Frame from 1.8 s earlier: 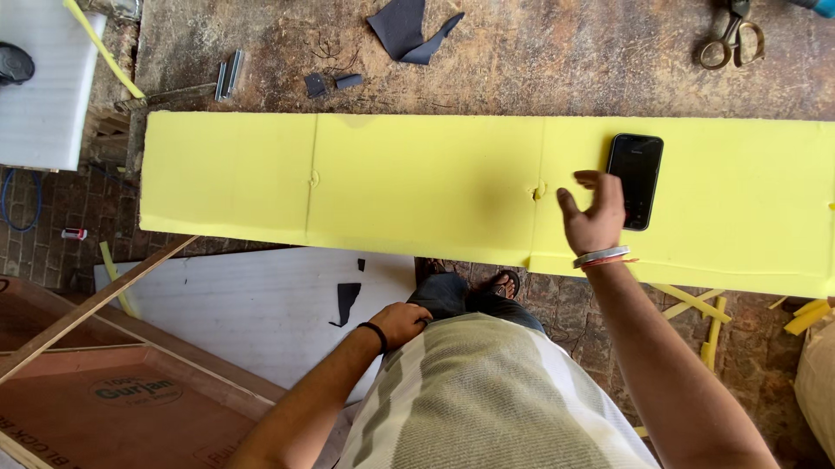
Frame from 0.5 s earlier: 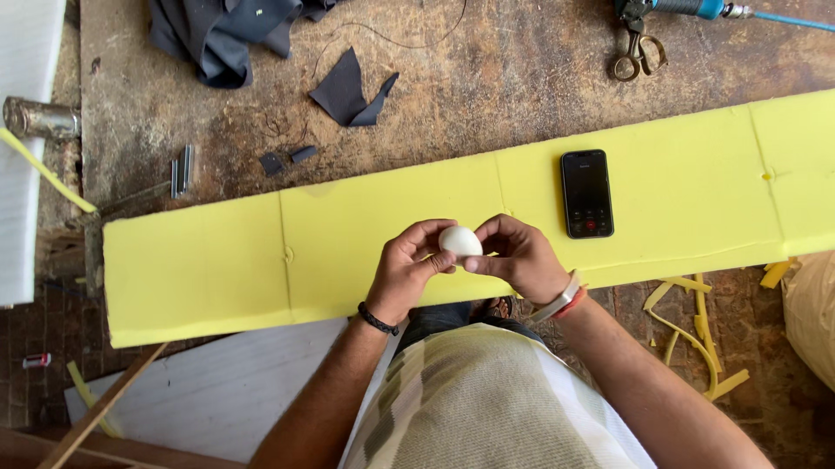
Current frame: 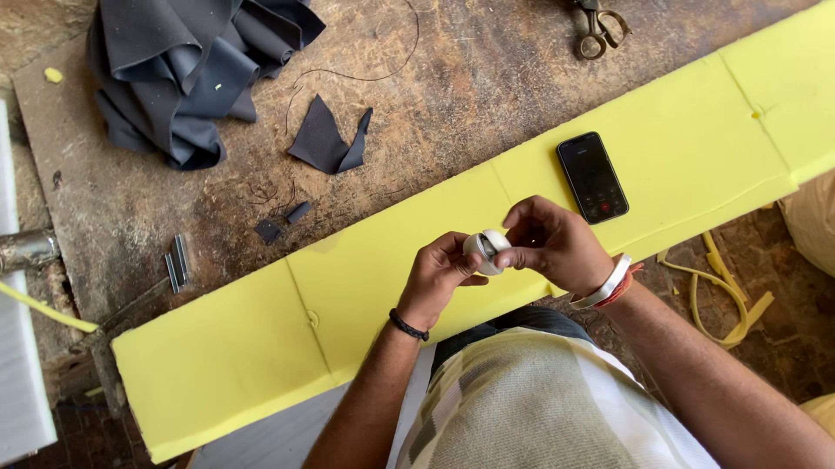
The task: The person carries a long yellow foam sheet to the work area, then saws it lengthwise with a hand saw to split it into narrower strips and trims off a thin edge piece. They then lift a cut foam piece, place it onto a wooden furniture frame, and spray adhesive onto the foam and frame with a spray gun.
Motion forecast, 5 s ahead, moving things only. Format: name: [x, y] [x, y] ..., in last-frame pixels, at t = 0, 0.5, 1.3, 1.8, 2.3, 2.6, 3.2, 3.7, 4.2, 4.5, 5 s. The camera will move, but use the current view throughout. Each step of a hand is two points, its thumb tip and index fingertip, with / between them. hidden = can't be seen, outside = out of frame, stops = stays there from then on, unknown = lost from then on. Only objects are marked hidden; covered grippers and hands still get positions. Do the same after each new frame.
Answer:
black smartphone: [592, 177] [592, 177] [592, 177] [592, 177] [592, 177] [592, 177] [568, 165] [667, 212] [676, 307] [652, 423] [659, 435]
white earbud case: [487, 251] [515, 239] [513, 362] [512, 360] [511, 362] hidden hidden hidden hidden hidden hidden
left hand: [477, 253]/[485, 244] [506, 248]/[505, 237] [518, 361]/[503, 348] [519, 366]/[524, 357] [520, 365]/[522, 353] [518, 364]/[519, 357] [517, 363]/[515, 354] [581, 321]/[575, 320] [600, 375]/[588, 366] [594, 361]/[599, 340] [619, 373]/[625, 349]
right hand: [503, 259]/[507, 230] [545, 253]/[531, 237] unknown

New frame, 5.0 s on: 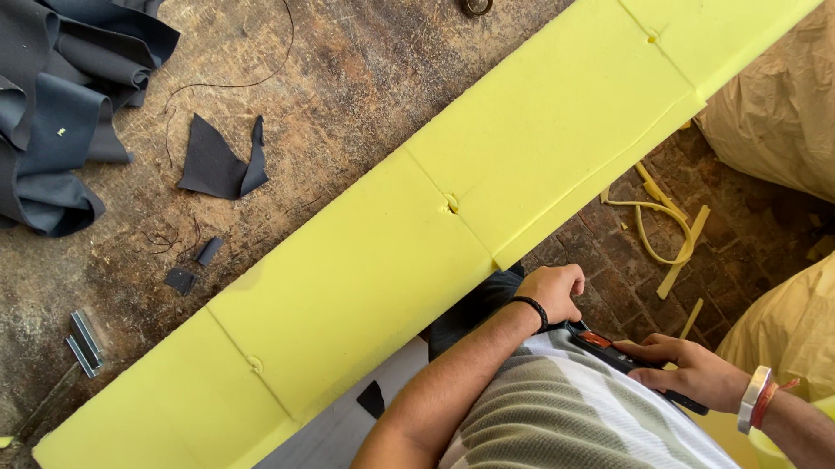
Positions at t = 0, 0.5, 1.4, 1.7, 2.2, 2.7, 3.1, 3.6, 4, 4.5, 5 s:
long thin yellow foam strip: hidden [604, 178] [588, 182] [628, 164] [535, 230] stops
left hand: [577, 317]/[577, 292] [586, 328]/[587, 307] [529, 250]/[541, 230] [607, 234]/[619, 209] [597, 208]/[578, 187] [492, 295]/[461, 292] [445, 355]/[415, 351] [356, 408]/[339, 397] [293, 433]/[283, 419] outside [65, 433]/[60, 425]
right hand: [622, 367]/[612, 341] [584, 343]/[610, 357] [607, 237]/[612, 228] [663, 160]/[659, 154] [741, 80]/[742, 77] [496, 142]/[487, 144] [447, 190]/[440, 192] [368, 288]/[362, 280] [266, 302]/[267, 295] [162, 350]/[171, 345] [111, 399]/[122, 385]

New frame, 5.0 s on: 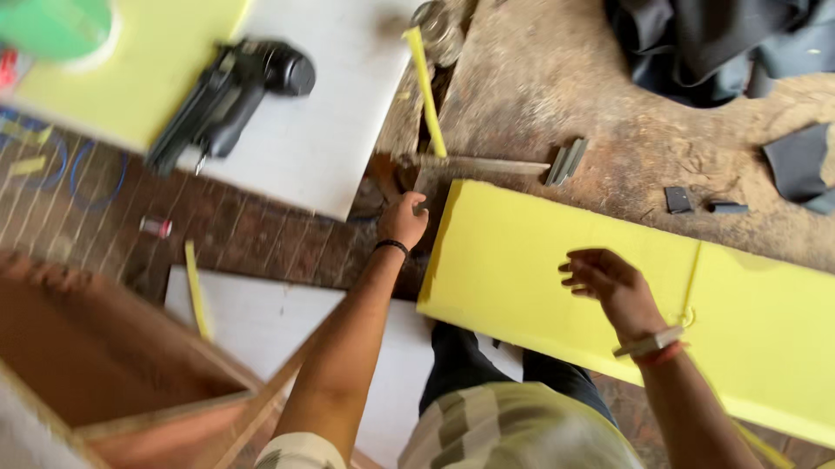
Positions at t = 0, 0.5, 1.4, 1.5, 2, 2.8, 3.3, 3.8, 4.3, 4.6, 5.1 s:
long metal saw blade: [470, 164] [484, 180] outside outside outside outside outside outside outside outside outside
left hand: [427, 214]/[424, 204] [433, 195]/[435, 185] outside outside outside outside outside outside outside outside outside
right hand: [583, 267]/[575, 260] [645, 397]/[632, 381] outside outside outside outside outside outside outside outside outside

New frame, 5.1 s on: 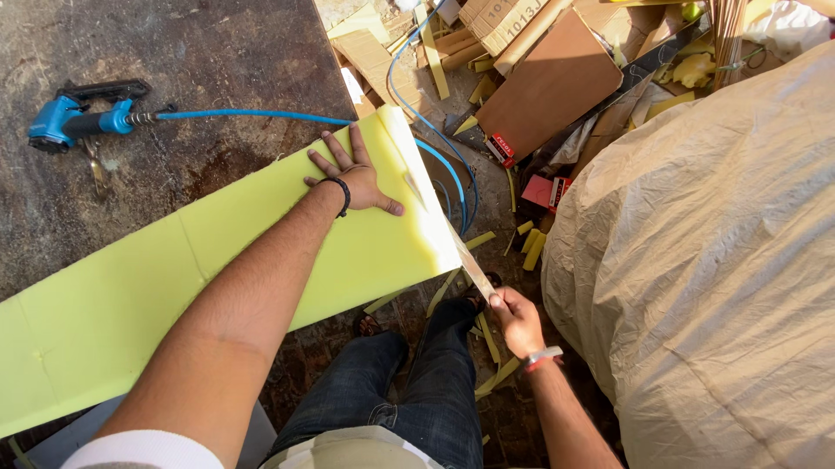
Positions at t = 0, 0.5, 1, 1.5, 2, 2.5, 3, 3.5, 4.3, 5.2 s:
long yellow foam sheet: [189, 280] [189, 280] [189, 280] [189, 280] [189, 280] [189, 280] [189, 280] [85, 321] [103, 327] [36, 349]
long metal saw blade: [457, 245] [451, 243] [555, 257] [554, 247] [529, 189] [573, 137] [391, 55] [89, 238] [47, 254] outside
short yellow foam offcut: [424, 182] [424, 182] [552, 265] hidden hidden hidden hidden hidden hidden hidden
left hand: [401, 214]/[353, 122] [394, 210]/[359, 123] [323, 287]/[314, 239] [320, 310]/[320, 258] [316, 309]/[312, 260] [295, 297]/[294, 276] [189, 360]/[190, 345] [67, 383]/[102, 367] [88, 381]/[110, 353] outside
right hand: [490, 292]/[487, 305] [488, 312]/[483, 322] [553, 326]/[544, 331] [491, 304]/[496, 294] [488, 248]/[492, 252] [525, 209]/[527, 220] [397, 159]/[398, 156] [131, 258]/[147, 248] [36, 269]/[77, 257] [41, 287]/[56, 279]

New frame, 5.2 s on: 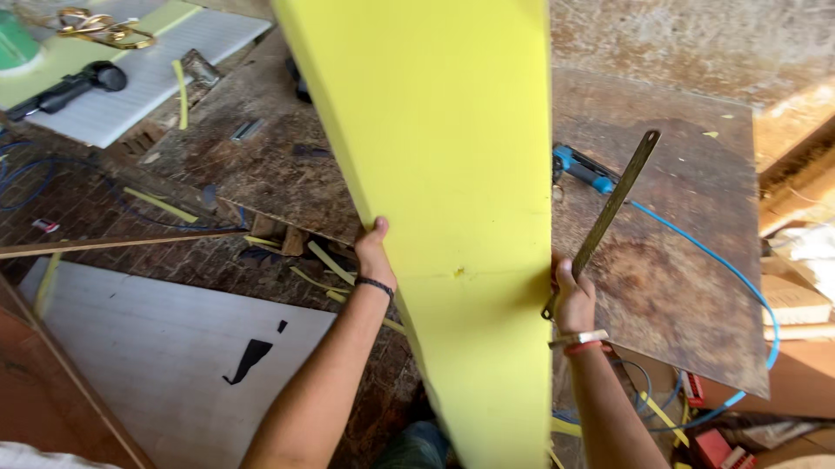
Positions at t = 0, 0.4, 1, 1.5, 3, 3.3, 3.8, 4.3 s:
long yellow foam sheet: [459, 271] [595, 293] [588, 330] [486, 330] [564, 311] [602, 321] [576, 310] [576, 310]
long metal saw blade: [611, 211] outside [730, 439] hidden outside outside outside [783, 462]
left hand: [386, 219]/[393, 211] [561, 200]/[546, 197] [676, 260]/[654, 231] [582, 279]/[570, 259] [634, 400]/[665, 379] [732, 420]/[768, 397] [710, 408]/[751, 388] [711, 411]/[756, 391]
right hand: [568, 259]/[550, 256] [751, 317]/[725, 304] [680, 389]/[667, 371] [513, 389]/[502, 373] outside outside outside/[750, 463] [732, 458]/[719, 447]

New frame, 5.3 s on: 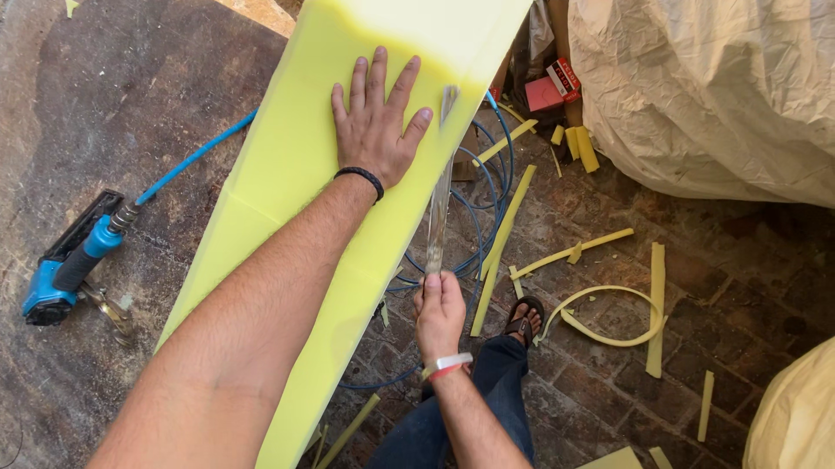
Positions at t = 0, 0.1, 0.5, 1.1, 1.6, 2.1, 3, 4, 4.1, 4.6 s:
long metal saw blade: [440, 189] [448, 123] [432, 171] [396, 255] [359, 357] [327, 427] outside outside outside outside
left hand: [428, 112]/[413, 60] [429, 108]/[412, 58] [371, 263]/[366, 202] [360, 285]/[349, 230] [309, 391]/[295, 342] [310, 369]/[298, 318] outside/[254, 451] outside outside outside
right hand: [434, 260]/[424, 271] [436, 239]/[425, 250] [421, 282]/[411, 293] [384, 355]/[376, 365] [355, 418]/[349, 429] outside outside outside outside outside

